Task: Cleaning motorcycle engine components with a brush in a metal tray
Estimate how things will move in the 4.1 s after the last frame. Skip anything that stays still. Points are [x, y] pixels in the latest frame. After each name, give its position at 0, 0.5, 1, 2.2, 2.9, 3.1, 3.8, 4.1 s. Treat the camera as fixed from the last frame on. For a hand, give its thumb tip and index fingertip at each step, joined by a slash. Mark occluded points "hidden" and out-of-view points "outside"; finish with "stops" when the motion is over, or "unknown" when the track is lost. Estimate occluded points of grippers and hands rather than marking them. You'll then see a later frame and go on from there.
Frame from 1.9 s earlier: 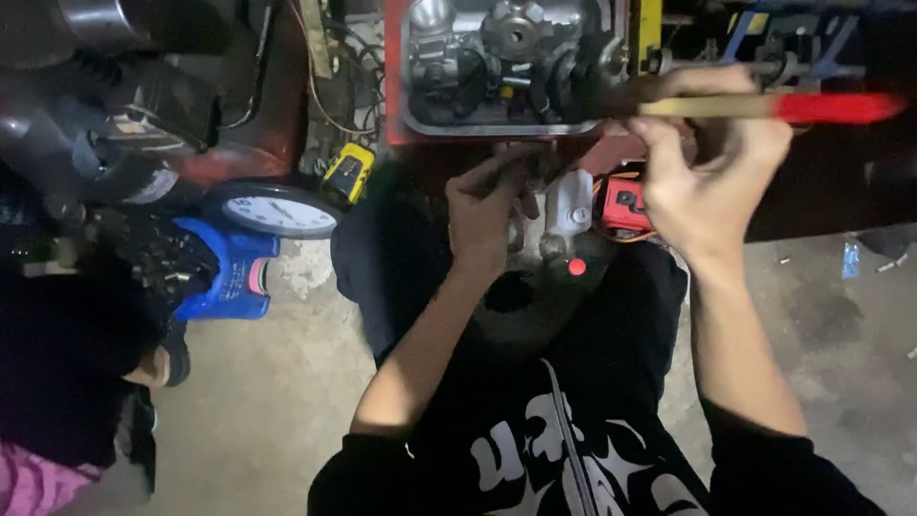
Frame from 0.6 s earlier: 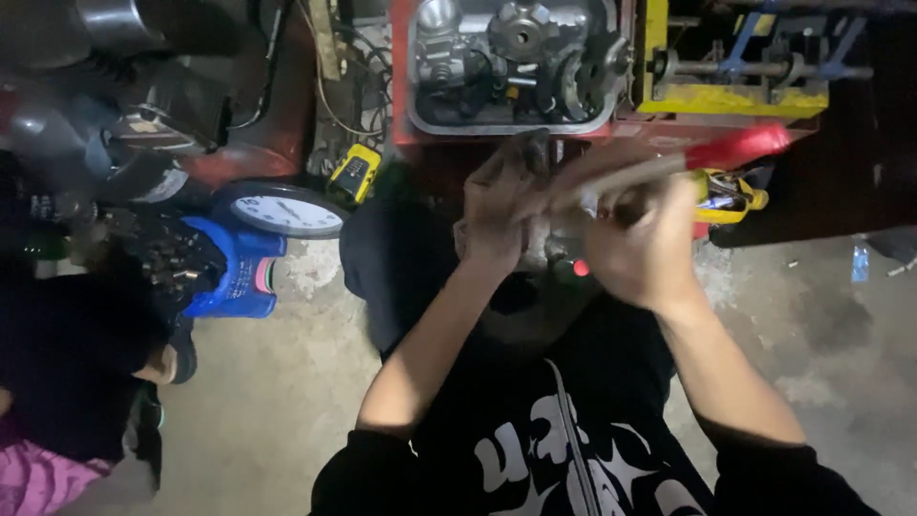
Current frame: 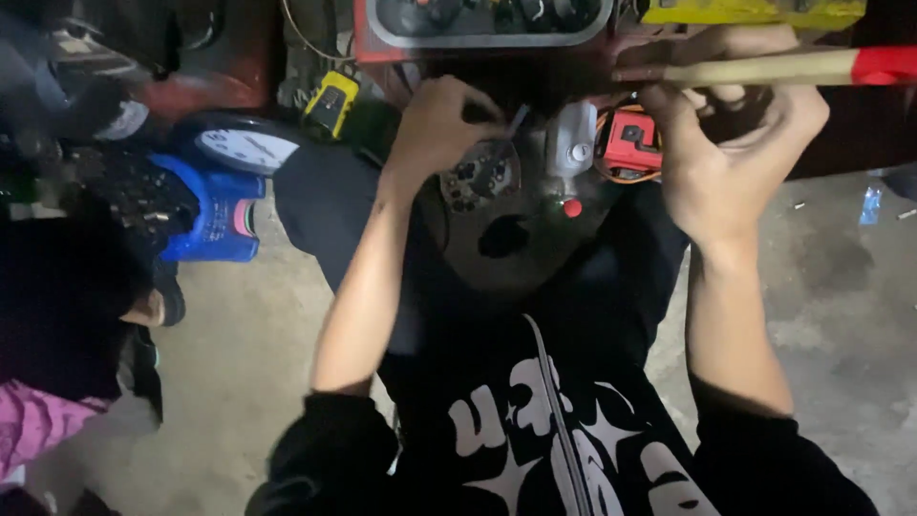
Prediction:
wooden paintbrush with red handle tip: [738, 69] [776, 83] [781, 67] [772, 4] [746, 31] [772, 3] [710, 29] [720, 96]
left hand: [503, 127]/[499, 120] [485, 130]/[479, 130] [519, 79]/[497, 82] [504, 84]/[523, 71] [474, 86]/[501, 56] [469, 86]/[501, 50] [463, 86]/[488, 48] [483, 77]/[490, 48]
right hand: [652, 69]/[694, 66] [703, 86]/[761, 66] [697, 72]/[741, 56] outside/[703, 2] [668, 40]/outside [670, 2]/outside [651, 13]/[647, 1] [596, 87]/[613, 104]

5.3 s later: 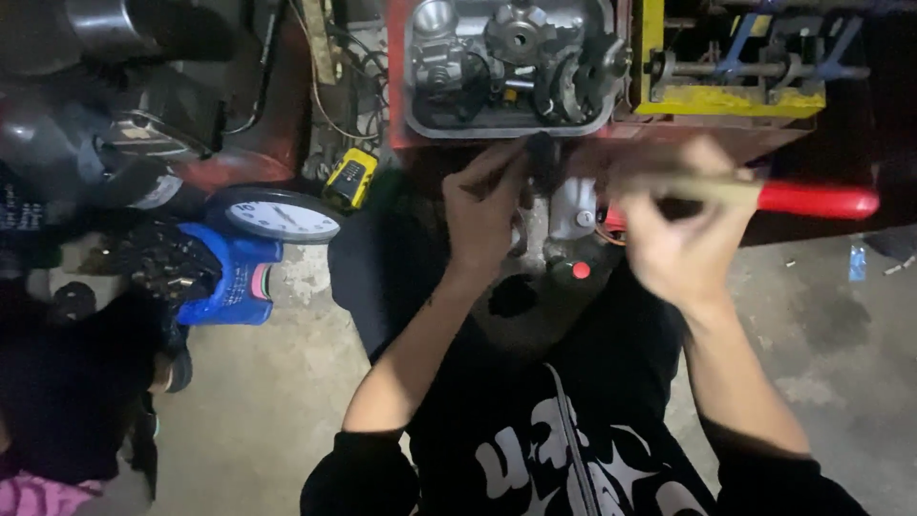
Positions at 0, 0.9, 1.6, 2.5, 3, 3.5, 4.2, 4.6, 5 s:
wooden paintbrush with red handle tip: [702, 189] [736, 149] [735, 57] [747, 103] [742, 90] [749, 77] [742, 88] [730, 138] [712, 172]
left hand: [527, 162]/[532, 140] [537, 159]/[544, 140] [533, 168]/[534, 140] [529, 150]/[545, 157] [536, 144]/[538, 183] [539, 144]/[550, 172] [530, 153]/[536, 140] [507, 205]/[504, 214] [490, 209]/[491, 208]
right hand: [629, 174]/[642, 174] [637, 182]/[662, 182] [656, 81]/[660, 68] [648, 124]/[681, 111] [650, 108]/[684, 102] [652, 99]/[663, 90] [655, 106]/[697, 87] [679, 143]/[722, 130] [656, 179]/[698, 160]

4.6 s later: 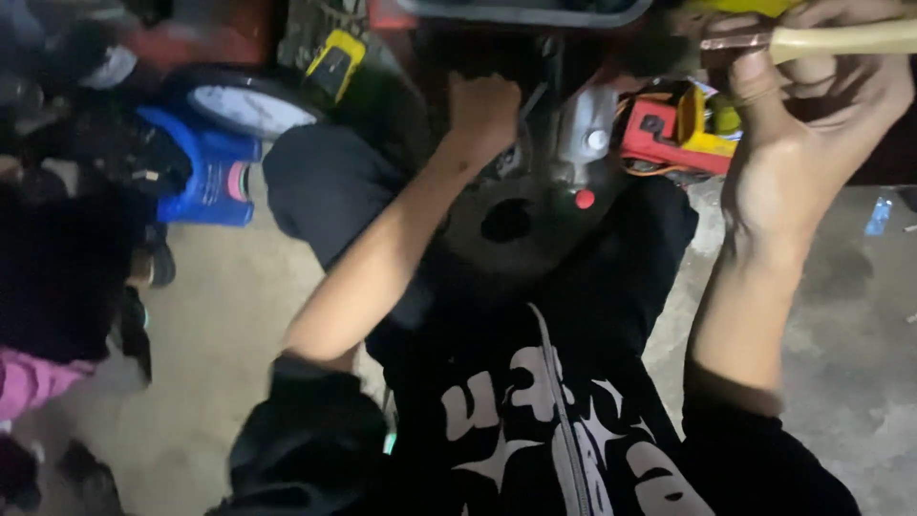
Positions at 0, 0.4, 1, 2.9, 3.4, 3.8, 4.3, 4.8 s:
wooden paintbrush with red handle tip: [817, 40] [776, 91] [607, 106] [484, 96] outside outside outside outside
left hand: [507, 117]/[503, 128] [489, 120]/[491, 120] [509, 52]/[514, 98] [490, 28]/[488, 61] [581, 63]/[563, 87] unknown
right hand: [742, 43]/[808, 27] [697, 95]/[761, 71] [587, 92]/[585, 80] [854, 223]/[854, 235] unknown

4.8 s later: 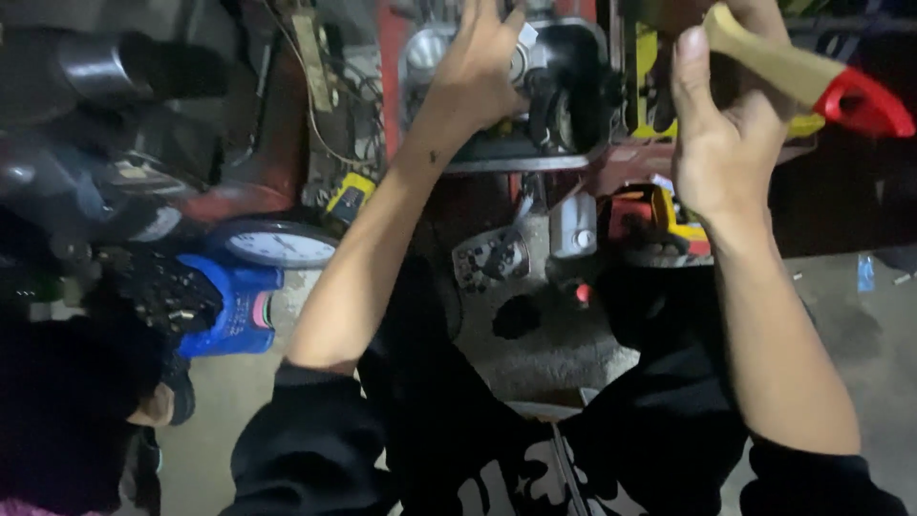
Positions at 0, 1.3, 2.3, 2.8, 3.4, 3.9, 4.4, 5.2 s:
wooden paintbrush with red handle tip: [767, 60] [727, 133] [725, 114] [752, 105] [738, 112] [635, 181] [620, 167] [663, 109]
round notched metal engine part: [504, 60] [509, 127] [526, 139] [501, 130] [504, 126] [517, 128] [509, 126] [504, 125]
left hand: [522, 99]/[524, 8] [450, 98]/[511, 88] [445, 132]/[545, 98] [443, 92]/[496, 71] [495, 99]/[491, 75] [499, 114]/[512, 63] [466, 87]/[512, 46] [462, 94]/[495, 54]
right hand: [694, 47]/outside [615, 129]/[594, 101] [653, 109]/[643, 87] [695, 79]/[676, 57] [673, 93]/[642, 77] [615, 160]/[578, 144] [590, 173]/[546, 171] [626, 119]/[596, 112]

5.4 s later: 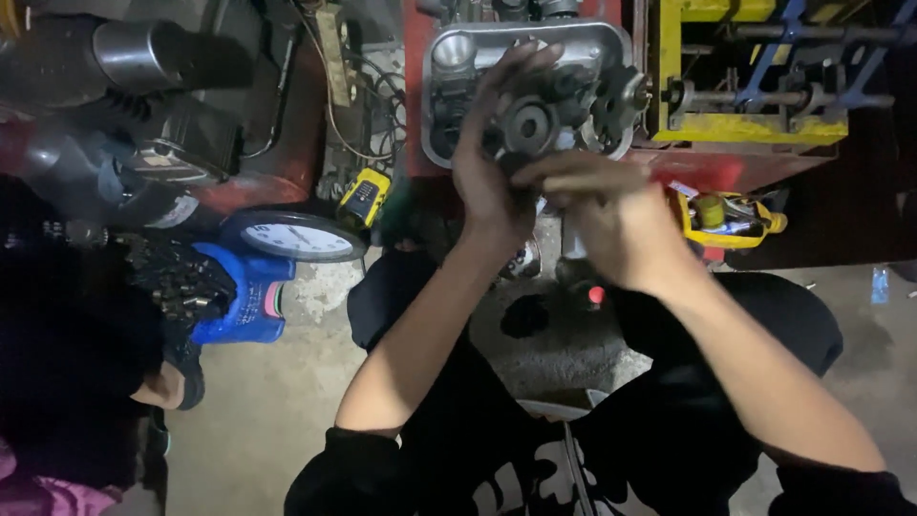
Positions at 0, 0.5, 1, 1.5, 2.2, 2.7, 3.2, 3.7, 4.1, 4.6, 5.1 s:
wooden paintbrush with red handle tip: [595, 182] [669, 119] [604, 174] [608, 170] [706, 92] [668, 95] [679, 111] [705, 89] [655, 123] [698, 93] [673, 85]
round notched metal engine part: [530, 126] [537, 134] [531, 130] [527, 135] [525, 130] [528, 132] [541, 145] [534, 147] [543, 139] stops
left hand: [491, 100]/[525, 59] [492, 98]/[537, 52] [487, 97]/[535, 63] [498, 85]/[536, 64] [494, 93]/[531, 69] [489, 97]/[524, 83] [496, 87]/[529, 91] [497, 93]/[525, 83] [500, 83]/[531, 76] [498, 80]/[532, 76] [501, 89]/[546, 77]
right hand: [587, 186]/[549, 187] [622, 125]/[581, 103] [577, 169]/[537, 160] [593, 194]/[563, 181] [654, 106]/[624, 123] [589, 132]/[587, 125] [576, 132]/[593, 153] [600, 117]/[599, 136] [583, 130]/[587, 165] [615, 96]/[632, 137] [641, 99]/[639, 94]

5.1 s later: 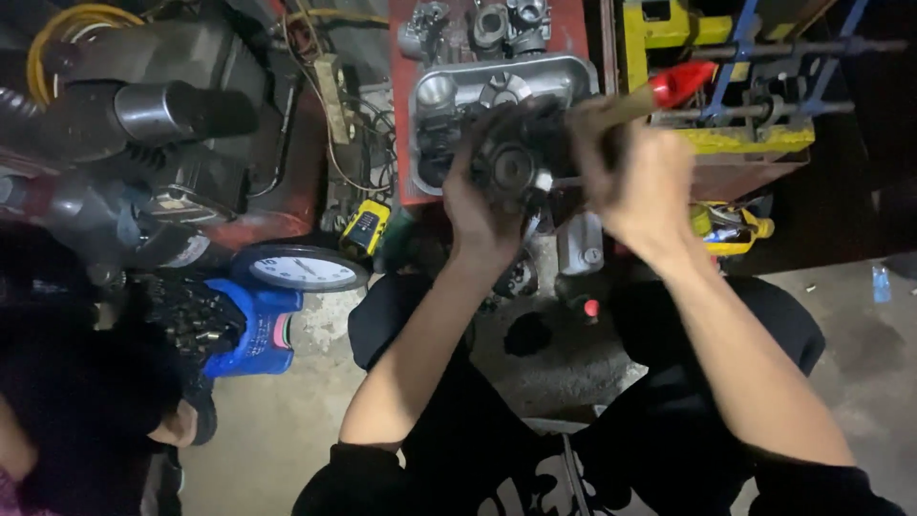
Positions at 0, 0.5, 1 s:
wooden paintbrush with red handle tip: [619, 110] [615, 137] [648, 106]
right hand: [592, 124]/[590, 120] [562, 153]/[552, 151] [589, 124]/[575, 125]

